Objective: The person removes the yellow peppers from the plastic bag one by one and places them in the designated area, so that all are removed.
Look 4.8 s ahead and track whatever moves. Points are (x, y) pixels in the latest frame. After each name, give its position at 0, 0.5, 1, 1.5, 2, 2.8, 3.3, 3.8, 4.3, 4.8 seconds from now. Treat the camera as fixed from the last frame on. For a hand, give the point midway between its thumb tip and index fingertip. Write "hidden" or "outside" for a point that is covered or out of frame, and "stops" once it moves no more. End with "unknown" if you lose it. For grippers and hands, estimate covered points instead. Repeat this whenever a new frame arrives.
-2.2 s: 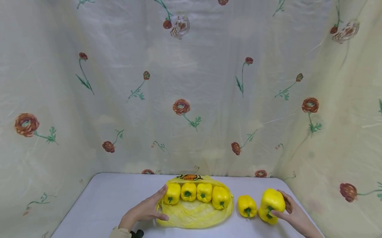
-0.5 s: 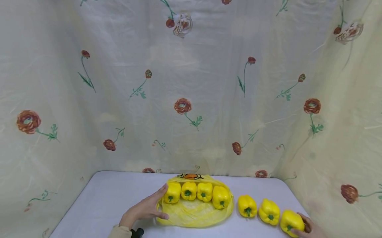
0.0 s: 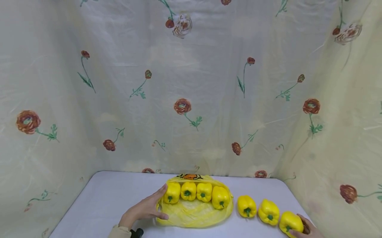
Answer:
right hand: (290, 217) (293, 212) (286, 198) (268, 190) (250, 185) (230, 184) (225, 182) (221, 185) (220, 186) (221, 189)

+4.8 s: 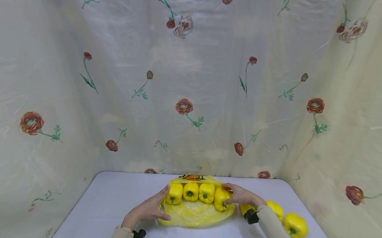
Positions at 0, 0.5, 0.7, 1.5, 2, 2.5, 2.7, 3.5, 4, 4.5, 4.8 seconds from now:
yellow bell pepper: (223, 199) (222, 200) (223, 201) (222, 201) (224, 199) (226, 198) (229, 198) (239, 206) (239, 215) (231, 225) (226, 228)
right hand: (224, 190) (224, 192) (224, 192) (224, 193) (225, 189) (228, 188) (230, 188) (239, 195) (238, 205) (232, 215) (226, 217)

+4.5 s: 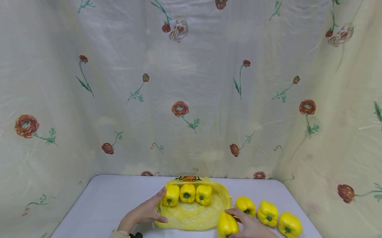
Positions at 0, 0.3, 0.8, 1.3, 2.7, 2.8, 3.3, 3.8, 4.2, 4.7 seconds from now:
yellow bell pepper: (227, 225) (222, 228) (218, 231) stops
right hand: (228, 216) (222, 218) (221, 222) (222, 223) (224, 207) (224, 204) (223, 194) (222, 186) (219, 181) (215, 179)

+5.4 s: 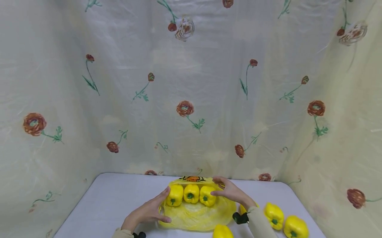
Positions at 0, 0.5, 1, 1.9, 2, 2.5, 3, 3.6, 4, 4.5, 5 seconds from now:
yellow bell pepper: (208, 196) (208, 196) (208, 196) (207, 199) (207, 199) (208, 200) (208, 200) (208, 199) (208, 199) (212, 200) (219, 204)
right hand: (214, 180) (213, 182) (212, 184) (211, 190) (211, 190) (211, 190) (211, 190) (211, 188) (211, 188) (214, 189) (220, 192)

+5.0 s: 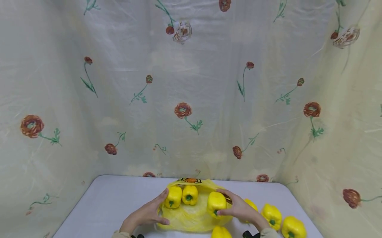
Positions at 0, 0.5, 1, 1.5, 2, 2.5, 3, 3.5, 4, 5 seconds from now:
yellow bell pepper: (217, 205) (224, 209) (231, 215) (240, 222) (242, 228) (242, 232) stops
right hand: (218, 193) (225, 197) (232, 201) (239, 208) (242, 215) (241, 220) (242, 223) (242, 222) (243, 219) (239, 209)

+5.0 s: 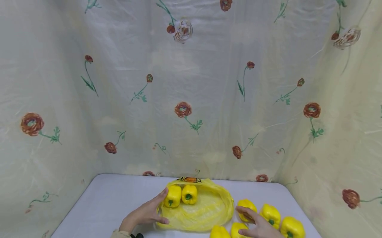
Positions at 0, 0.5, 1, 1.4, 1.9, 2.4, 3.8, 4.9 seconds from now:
right hand: (238, 209) (231, 201) (221, 192) (215, 185) (208, 179) (203, 176) (193, 181) (193, 188)

